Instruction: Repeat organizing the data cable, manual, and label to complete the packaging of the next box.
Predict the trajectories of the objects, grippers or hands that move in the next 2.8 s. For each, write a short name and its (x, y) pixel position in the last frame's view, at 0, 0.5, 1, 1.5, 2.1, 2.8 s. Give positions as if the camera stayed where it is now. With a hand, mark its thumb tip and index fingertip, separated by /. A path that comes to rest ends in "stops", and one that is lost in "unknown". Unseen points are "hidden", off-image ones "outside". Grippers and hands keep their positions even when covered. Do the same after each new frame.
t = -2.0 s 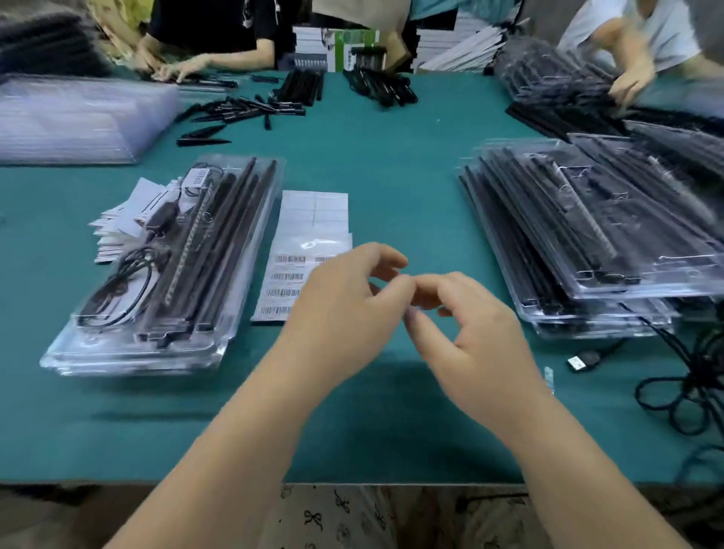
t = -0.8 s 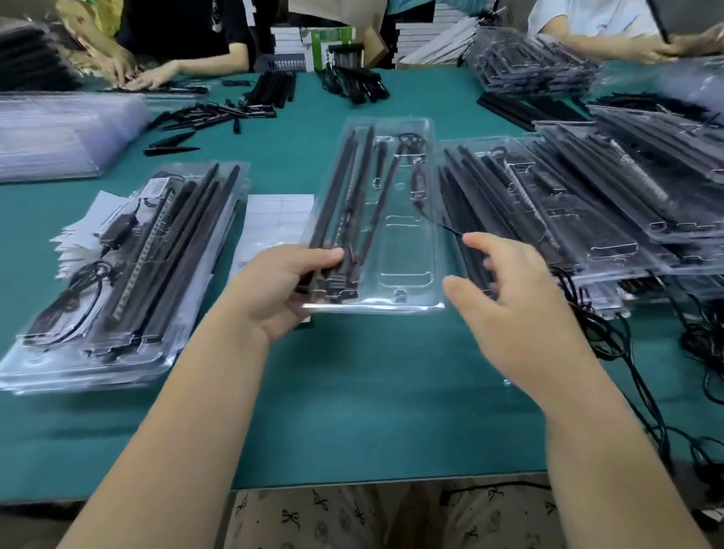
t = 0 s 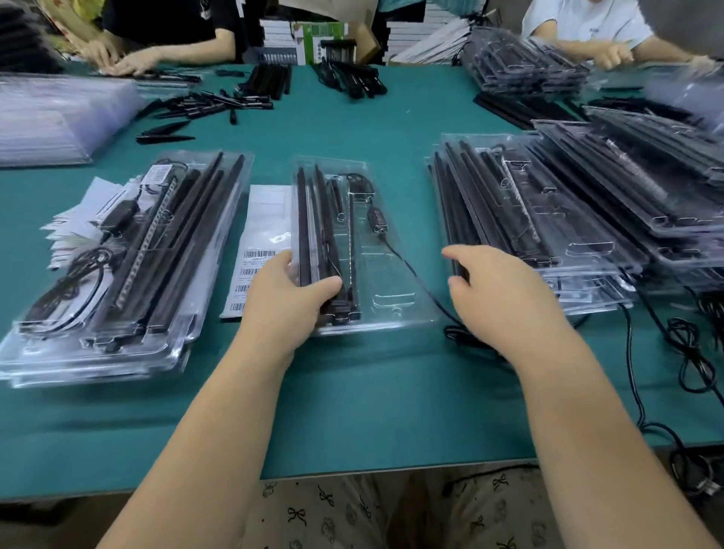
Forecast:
clear blister pack with black light rods: (353, 245) (363, 251) (359, 250) (365, 248) (360, 254) (366, 258)
black USB cable: (466, 336) (507, 370) (465, 358) (491, 392) (491, 392) (487, 383)
left hand: (338, 279)/(320, 261) (332, 278)/(301, 245) (413, 337)/(397, 283) (415, 310)/(409, 256) (277, 235)/(257, 188) (388, 246)/(394, 247)
right hand: (460, 270)/(445, 254) (478, 278)/(466, 247) (424, 304)/(424, 302) (433, 284)/(407, 280) (388, 315)/(391, 274) (470, 386)/(482, 376)

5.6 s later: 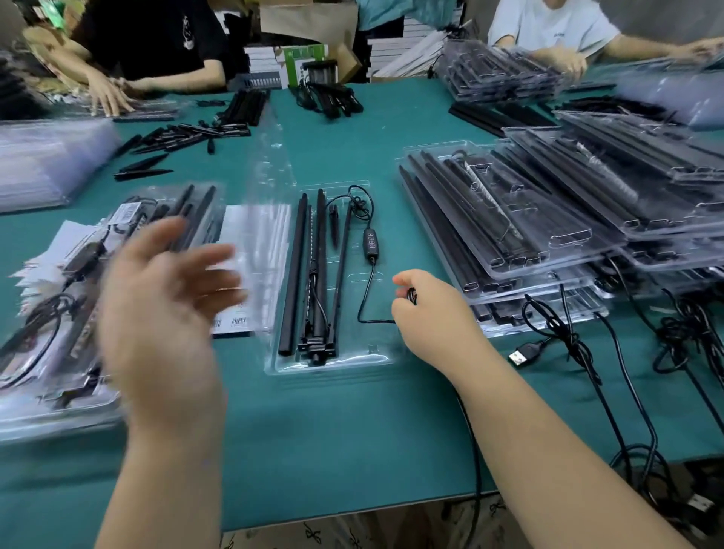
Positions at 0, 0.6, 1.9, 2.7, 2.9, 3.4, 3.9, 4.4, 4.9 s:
clear blister pack with black light rods: hidden (335, 283) (343, 328) (342, 326) (341, 310) (330, 297) stops
black USB cable: hidden (410, 394) (410, 394) (410, 394) (410, 394) (410, 394) (444, 311) (403, 274) (390, 284)

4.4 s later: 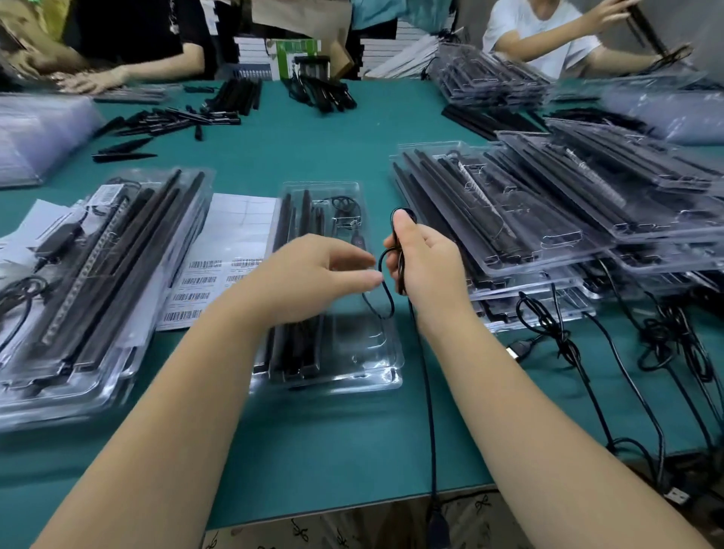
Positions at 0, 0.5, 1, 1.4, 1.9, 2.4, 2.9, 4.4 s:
black USB cable: (402, 266) (388, 276) (378, 279) (373, 267) (374, 265) (372, 261) (378, 282) (378, 283)
left hand: (379, 274)/(384, 265) (361, 246)/(373, 267) (364, 247)/(368, 266) (345, 241)/(348, 252) (342, 242)/(349, 258) (345, 255)/(356, 255) (353, 292)/(374, 271) (360, 331)/(391, 256)
right hand: (395, 209)/(384, 247) (375, 238)/(373, 258) (368, 261)/(350, 268) (362, 292)/(383, 263) (393, 315)/(419, 342) (395, 239)/(391, 258) (409, 238)/(412, 243) (390, 243)/(375, 257)

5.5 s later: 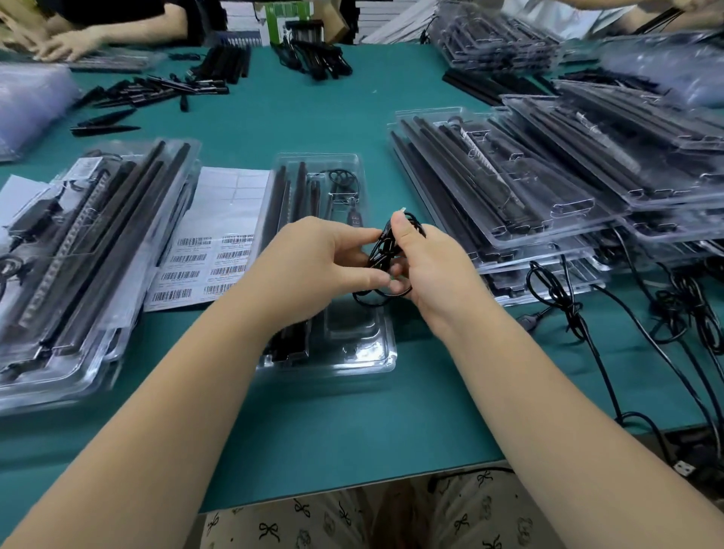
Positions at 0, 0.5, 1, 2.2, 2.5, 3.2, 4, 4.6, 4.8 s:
black USB cable: (387, 256) (363, 232) (378, 237) (385, 269) (367, 273) (362, 308) stops
left hand: (391, 278)/(405, 231) (361, 247)/(370, 233) (374, 251)/(371, 217) (356, 277)/(322, 219) (373, 277)/(337, 244) (368, 338)/(341, 267) (366, 332)/(348, 264) (370, 361)/(357, 268) (365, 361)/(353, 274)
right hand: (392, 211)/(384, 239) (400, 208)/(389, 245) (391, 243)/(387, 233) (376, 234)/(389, 267) (346, 254)/(362, 238) (338, 275)/(358, 287) (366, 287)/(356, 245) (364, 277)/(351, 264) (361, 281)/(355, 259)

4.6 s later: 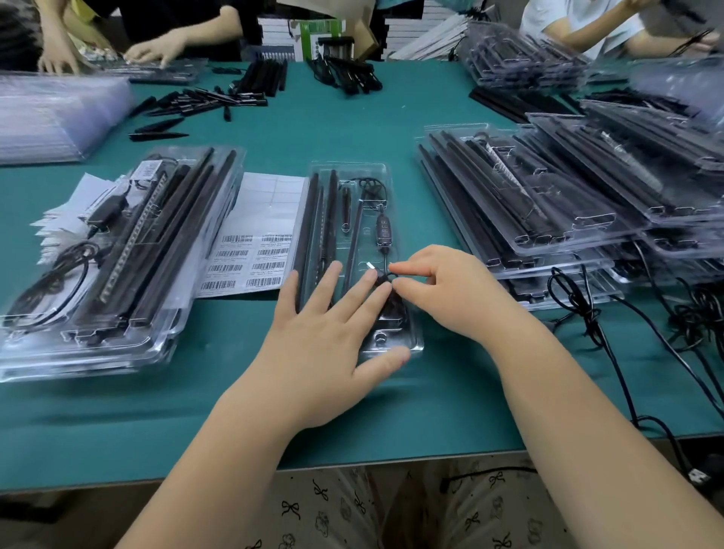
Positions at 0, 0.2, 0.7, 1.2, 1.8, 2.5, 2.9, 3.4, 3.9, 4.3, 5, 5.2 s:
small white folded manual: hidden hidden hidden hidden (83, 213) (77, 117) (379, 263) (389, 271) (487, 245) (403, 282) (378, 284) (378, 294)
left hand: (400, 349)/(389, 268) (396, 348)/(384, 273) (389, 332)/(372, 267) (3, 202)/(0, 202) (94, 211)/(69, 230) (65, 131)/(73, 130) (385, 272)/(371, 236) (407, 341)/(378, 277) (401, 331)/(402, 264) (389, 309)/(397, 252) (389, 311)/(394, 252) (396, 319)/(398, 257)
right hand: (393, 277)/(381, 265) (391, 281)/(385, 260) (392, 332)/(384, 267) (395, 330)/(383, 267) (396, 336)/(380, 275) (395, 335)/(380, 272) (394, 340)/(411, 234) (395, 310)/(377, 269) (505, 240)/(491, 236) (404, 263)/(416, 264) (372, 306)/(369, 266) (373, 303)/(375, 266)

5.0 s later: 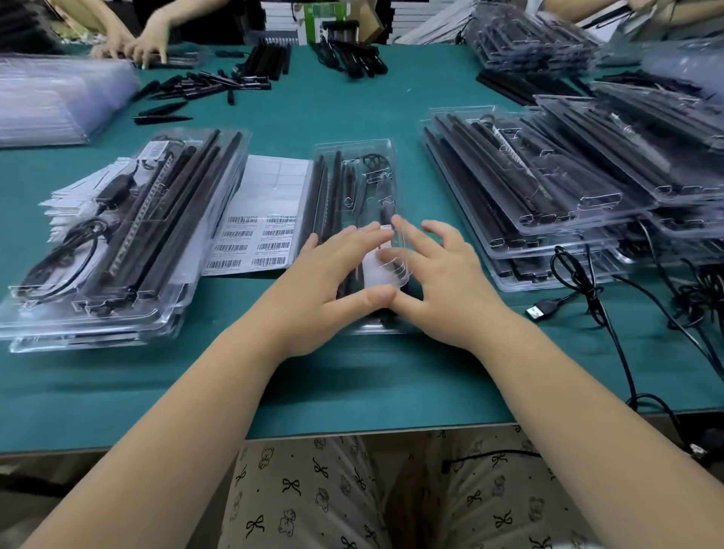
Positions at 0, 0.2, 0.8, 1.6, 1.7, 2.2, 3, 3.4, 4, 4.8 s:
left hand: (392, 285)/(398, 228) (399, 294)/(402, 234) (398, 288)/(400, 238) (397, 305)/(403, 254) (388, 310)/(389, 251) (392, 314)/(384, 254) (394, 305)/(387, 246) (397, 324)/(391, 255) (379, 325)/(395, 257) (397, 323)/(400, 254)
right hand: (376, 284)/(373, 245) (377, 281)/(378, 245) (376, 295)/(380, 249) (376, 282)/(365, 244) (381, 267)/(365, 238) (384, 264)/(394, 237) (402, 286)/(406, 295) (434, 272)/(417, 252) (414, 324)/(385, 321) (394, 299)/(422, 263)

